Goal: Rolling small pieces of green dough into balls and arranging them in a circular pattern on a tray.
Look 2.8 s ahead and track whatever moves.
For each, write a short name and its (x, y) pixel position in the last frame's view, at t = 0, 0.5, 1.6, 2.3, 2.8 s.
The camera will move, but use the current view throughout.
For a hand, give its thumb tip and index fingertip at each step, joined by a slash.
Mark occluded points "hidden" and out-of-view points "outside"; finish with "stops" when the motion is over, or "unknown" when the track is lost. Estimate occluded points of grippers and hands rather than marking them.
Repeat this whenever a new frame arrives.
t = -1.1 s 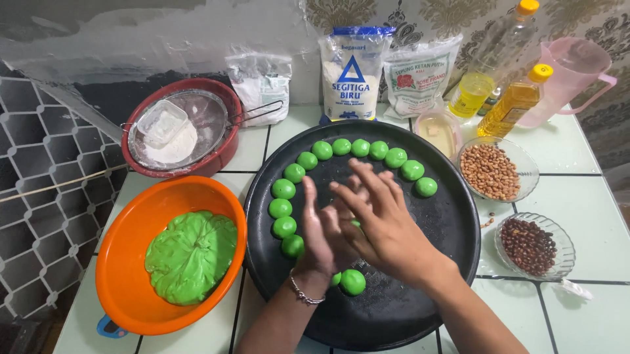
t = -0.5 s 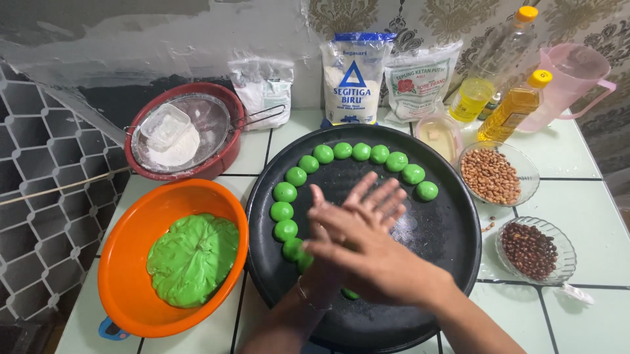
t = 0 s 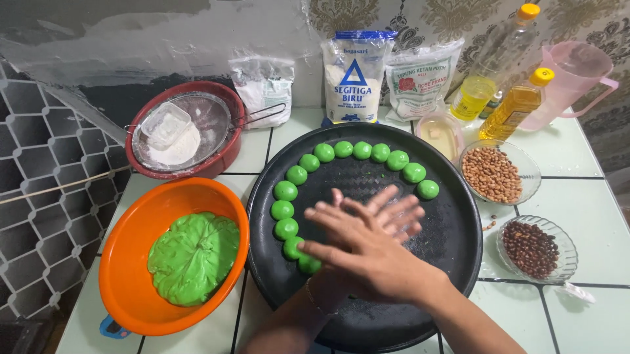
left hand: (327, 191)/(386, 178) (341, 198)/(386, 182) (312, 184)/(373, 169) (318, 183)/(385, 175) (316, 187)/(377, 181)
right hand: (332, 255)/(305, 240) (335, 246)/(311, 229) (350, 254)/(321, 228) (352, 229)/(334, 198) (343, 233)/(338, 194)

